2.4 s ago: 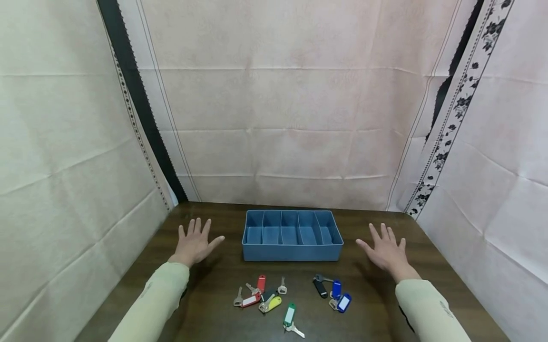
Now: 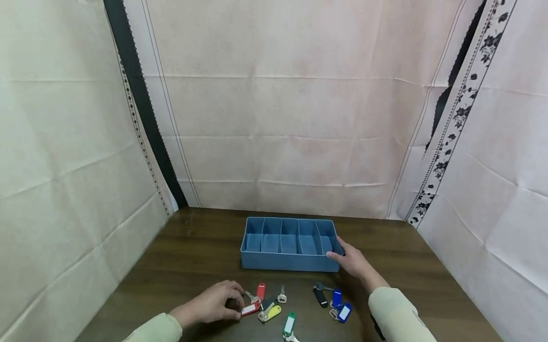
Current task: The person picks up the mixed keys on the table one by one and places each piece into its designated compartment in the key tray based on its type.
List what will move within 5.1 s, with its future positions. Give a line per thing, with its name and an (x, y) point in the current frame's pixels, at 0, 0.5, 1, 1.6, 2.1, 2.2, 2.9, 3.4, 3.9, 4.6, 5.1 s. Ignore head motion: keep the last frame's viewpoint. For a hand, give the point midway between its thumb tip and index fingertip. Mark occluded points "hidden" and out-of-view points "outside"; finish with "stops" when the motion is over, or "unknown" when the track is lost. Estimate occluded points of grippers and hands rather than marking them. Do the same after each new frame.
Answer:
key with red tag: (248, 309) (249, 306) (243, 291) (242, 265) (249, 243) (250, 241) (255, 224) (255, 229) (254, 245) stops
left hand: (241, 313) (240, 313) (242, 286) (241, 263) (247, 235) (248, 232) (253, 213) (253, 212) (250, 210) (244, 217) (243, 225)

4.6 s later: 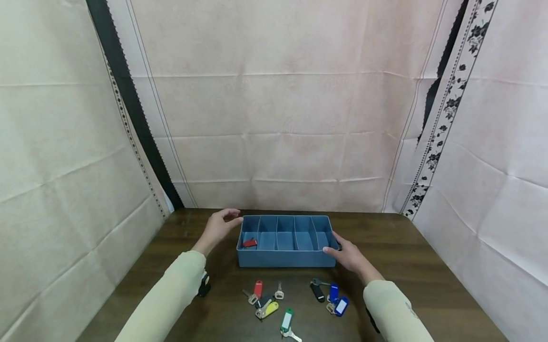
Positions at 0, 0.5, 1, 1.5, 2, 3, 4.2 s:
key with red tag: (257, 291) (257, 291) (257, 291) (257, 291) (257, 291) (257, 290) (254, 270)
left hand: (239, 215) (238, 224) (238, 235) (243, 253) (252, 280) (257, 299) (251, 265)

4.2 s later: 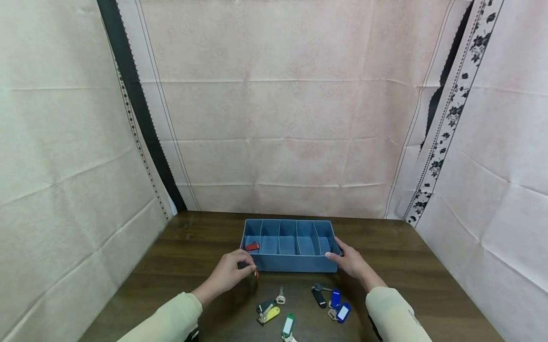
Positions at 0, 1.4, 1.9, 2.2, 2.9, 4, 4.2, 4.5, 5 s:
key with red tag: (256, 274) (251, 231) (253, 227) (253, 229) (254, 244) stops
left hand: (254, 269) (248, 220) (249, 218) (250, 219) (250, 221) (248, 217) (248, 218) (248, 220) (249, 222)

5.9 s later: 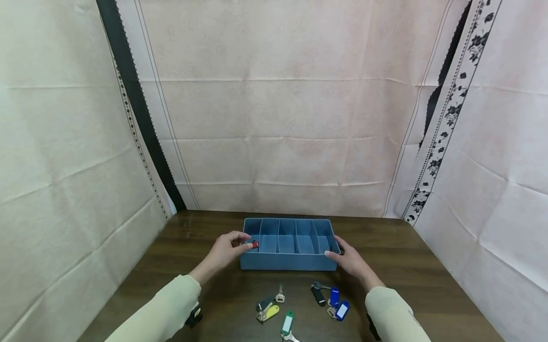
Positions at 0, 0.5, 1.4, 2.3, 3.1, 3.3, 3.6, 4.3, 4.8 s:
key with yellow tag: (270, 313) (270, 313) (271, 312) (270, 312) (266, 298) (267, 291) (267, 276) (265, 250) (266, 238)
left hand: (250, 242) (255, 277) (261, 314) (262, 317) (264, 290) (264, 282) (264, 270) (262, 242) (263, 230)

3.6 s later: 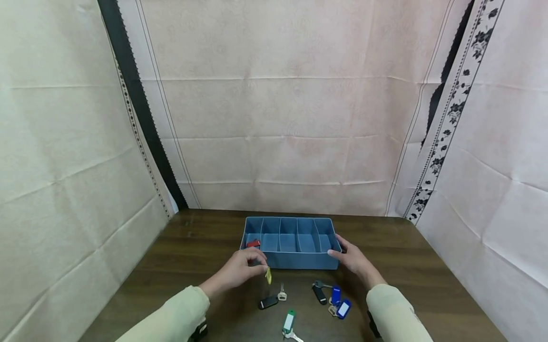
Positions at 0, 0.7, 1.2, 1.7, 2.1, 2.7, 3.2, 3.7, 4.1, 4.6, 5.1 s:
key with yellow tag: (268, 275) (266, 248) (267, 236) (267, 228) (269, 225) (270, 225) (270, 244) stops
left hand: (265, 269) (263, 240) (264, 228) (265, 219) (266, 215) (267, 215) (266, 214) (266, 212) (267, 214) (266, 217) (268, 224)

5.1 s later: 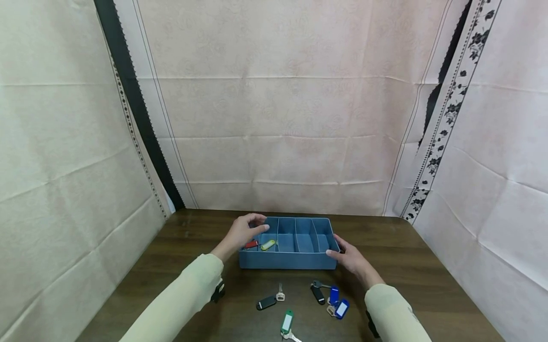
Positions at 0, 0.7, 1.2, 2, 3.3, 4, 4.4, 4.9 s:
left hand: (266, 224) (269, 231) (273, 240) (275, 263) (284, 322) (284, 331) (284, 333) (286, 328)

